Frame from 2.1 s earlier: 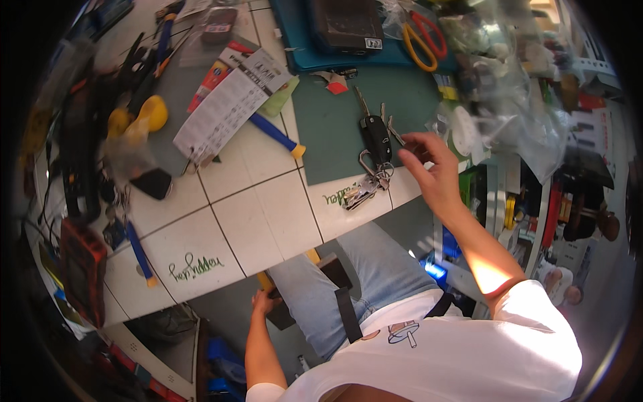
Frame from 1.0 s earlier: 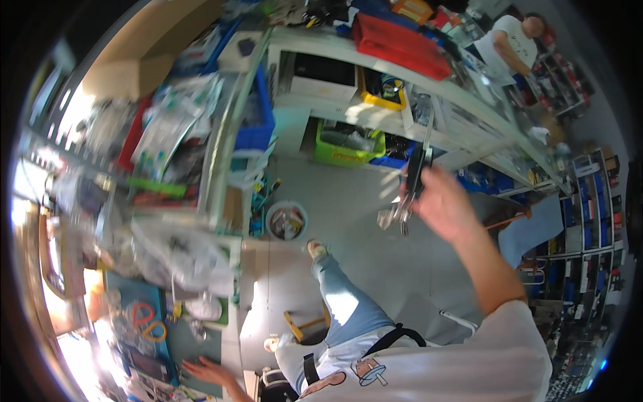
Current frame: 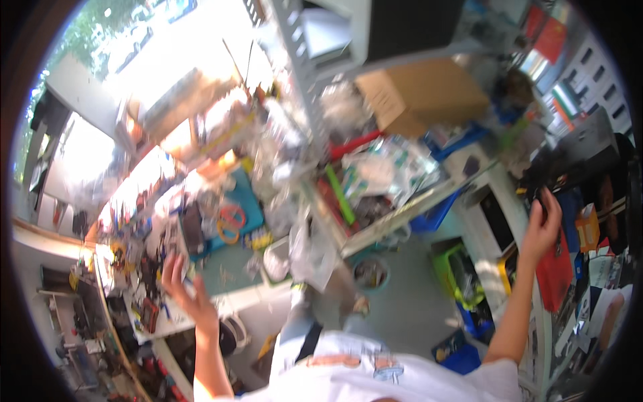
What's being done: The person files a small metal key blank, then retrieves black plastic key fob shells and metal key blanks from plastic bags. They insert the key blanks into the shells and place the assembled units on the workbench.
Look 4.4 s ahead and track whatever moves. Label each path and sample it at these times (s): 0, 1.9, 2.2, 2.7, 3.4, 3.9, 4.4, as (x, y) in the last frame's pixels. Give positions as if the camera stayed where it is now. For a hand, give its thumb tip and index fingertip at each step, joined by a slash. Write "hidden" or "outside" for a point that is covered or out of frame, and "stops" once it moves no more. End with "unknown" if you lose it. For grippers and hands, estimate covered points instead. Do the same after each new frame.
large clear bag of flat black parts: hidden (265, 181) (269, 183) (332, 166) (291, 170) (250, 204) (234, 212)
red-striped zip bag with black and orange parts: hidden hidden (373, 105) (398, 158) (341, 176) (290, 212) (274, 223)
left hand: (192, 273)/(177, 257) (276, 207)/(275, 199) (276, 207)/(277, 201) (353, 184)/(355, 171) (330, 188)/(332, 177) (287, 227)/(282, 208) (267, 237)/(265, 222)
right hand: (537, 199)/(546, 188) (341, 127)/(347, 112) (364, 110)/(366, 102) (393, 163)/(405, 145) (392, 151)/(392, 141) (394, 116)/(391, 102) (341, 116)/(335, 104)

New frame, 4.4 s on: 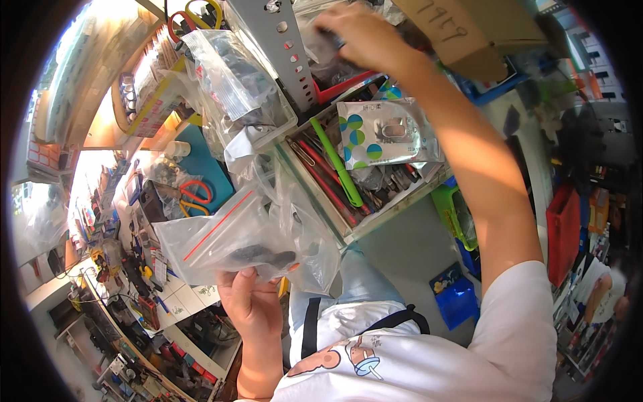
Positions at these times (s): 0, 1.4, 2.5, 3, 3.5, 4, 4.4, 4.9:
large clear bag of flat black parts: (183, 244) (267, 170) hidden hidden hidden (199, 212) (190, 215) (204, 207)
red-striped zip bag with black and orange parts: (244, 241) (329, 146) (218, 230) (226, 221) (228, 225) (243, 225) (236, 229) (257, 221)
red-striped zip bag with black shells: (323, 35) (411, 107) (262, 168) (271, 163) (274, 170) (299, 165) (292, 166) (315, 162)
left hand: (239, 271)/(230, 241) (311, 193)/(339, 146) (225, 261)/(233, 225) (232, 252)/(239, 217) (237, 257)/(243, 223) (245, 257)/(247, 219) (235, 259)/(241, 222) (253, 254)/(256, 213)
right hand: (329, 40)/(318, 24) (425, 128)/(405, 121) (425, 27)/(404, 7) (443, 41)/(429, 32) (408, 79)/(416, 72) (370, 24)/(371, 6) (358, 9)/(368, 1) (359, 4)/outside

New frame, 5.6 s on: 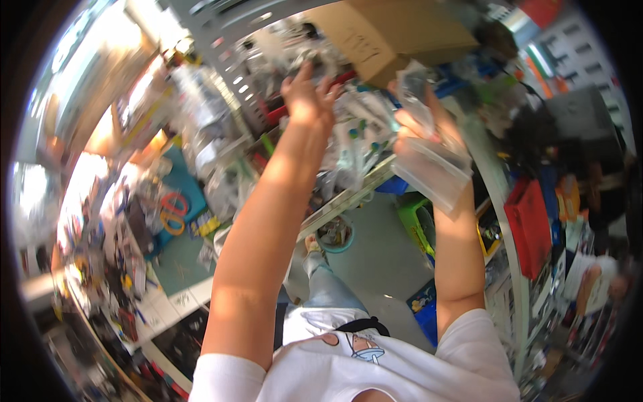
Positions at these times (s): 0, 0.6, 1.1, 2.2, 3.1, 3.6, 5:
small clear bag for key fob shells: (432, 173) (190, 309) (179, 280) (167, 272) (178, 283) (176, 294) (181, 295)
small clear bag with dark key parts: (414, 90) (170, 289) (164, 310) (139, 304) (144, 301) stops
left hand: (308, 66)/(299, 75) (175, 303)/(175, 294) (161, 311)/(153, 305) (142, 301)/(134, 300) (173, 293)/(173, 292) (173, 306)/(174, 306) (170, 301)/(171, 300)
right hand: (429, 89)/(397, 91) (167, 293)/(171, 285) (186, 285)/(183, 274) (163, 280)/(161, 275) (173, 291)/(176, 290) (170, 303)/(174, 303) (174, 302)/(177, 300)

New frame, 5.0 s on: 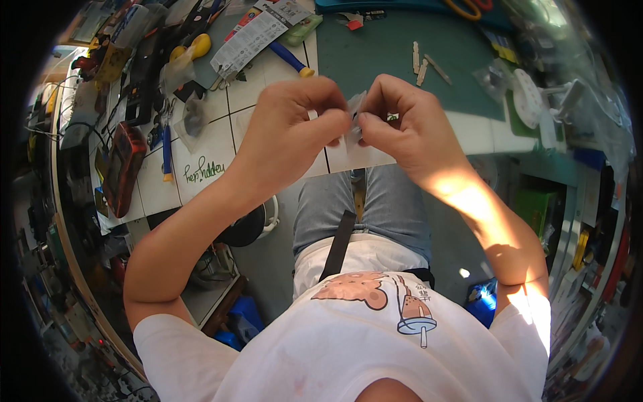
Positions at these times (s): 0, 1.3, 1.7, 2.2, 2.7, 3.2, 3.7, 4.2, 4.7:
small clear bag for key fob shells: (354, 123) (363, 34) (402, 15) (415, 48) (332, 60) (312, 58) (326, 59) (352, 63) (316, 86)
black plastic key fob shell: hidden (351, 65) (343, 59) (338, 73) (279, 88) (273, 90) (286, 105) (264, 111) (263, 113)
black plastic key fob shell half: hidden hidden (350, 23) (320, 21) (319, 26) (330, 37) (285, 88) (265, 94) (270, 109)
left hand: (338, 115)/(334, 115) (320, 50)/(352, 37) (310, 55)/(338, 39) (304, 64)/(337, 49) (294, 84)/(288, 62) (240, 87)/(267, 66) (261, 88)/(286, 70) (246, 99)/(260, 84) (314, 108)/(289, 62)
right hand: (362, 119)/(366, 122) (357, 12)/(362, 1) (420, 1)/outside (432, 29)/(427, 30) (336, 23)/(324, 8) (332, 37)/(325, 21) (311, 68)/(302, 41) (354, 77)/(345, 43) (311, 107)/(307, 73)

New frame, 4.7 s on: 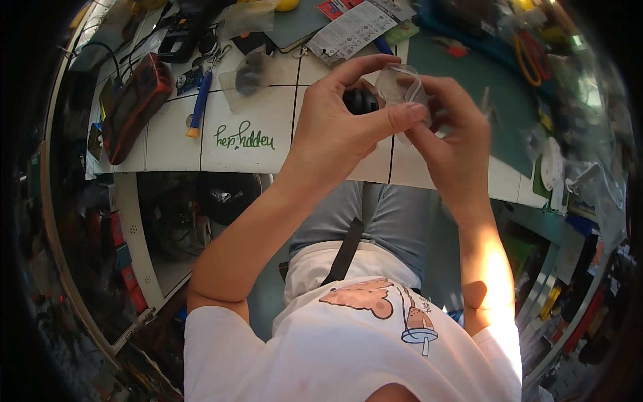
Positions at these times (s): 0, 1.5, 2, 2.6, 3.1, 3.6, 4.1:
small clear bag for key fob shells: (403, 94) (379, 59) (417, 91) (440, 74) (440, 43) (428, 24) (486, 37)
black plastic key fob shell: (355, 102) (431, 78) (443, 80) (448, 66) hidden hidden hidden
black plastic key fob shell half: (368, 100) (457, 77) (472, 75) (482, 58) hidden hidden hidden
left hand: (420, 121)/(396, 63) (405, 57)/(382, 26) (428, 98)/(424, 61) (457, 100)/(442, 50) (470, 73)/(439, 31) (472, 10)/outside (498, 65)/(475, 18)
right hand: (402, 115)/(409, 81) (438, 98)/(454, 63) (459, 86)/(467, 57) (471, 38)/(476, 38) (462, 50)/(459, 26) (438, 63)/(411, 57) (469, 45)/(443, 26)

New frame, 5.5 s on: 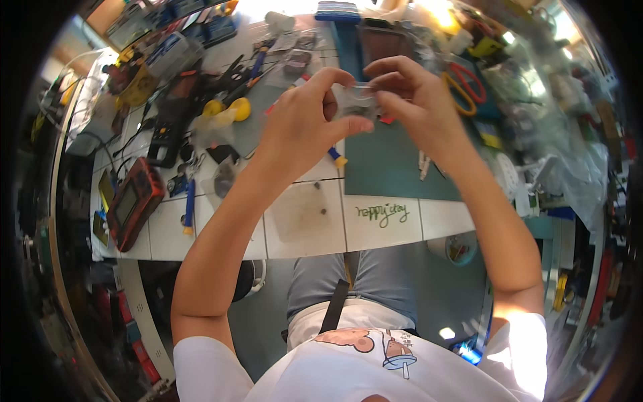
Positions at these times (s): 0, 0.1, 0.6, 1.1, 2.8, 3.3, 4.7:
small clear bag for key fob shells: (355, 103) (351, 111) (342, 59) hidden (331, 69) stops
small clear bag with dark key parts: (224, 178) (224, 178) (219, 180) (299, 137) (374, 137) (371, 160) (375, 150)
left hand: (345, 114)/(332, 90) (323, 96)/(315, 80) (219, 182)/(205, 165) (312, 144)/(297, 117) (371, 143)/(358, 141) (378, 159)/(368, 152) (367, 164)/(366, 153)
right hand: (378, 94)/(369, 73) (375, 86)/(360, 71) (362, 42)/(354, 29) (324, 119)/(314, 120) (375, 132)/(368, 140) (377, 152)/(375, 158) (376, 153)/(368, 156)

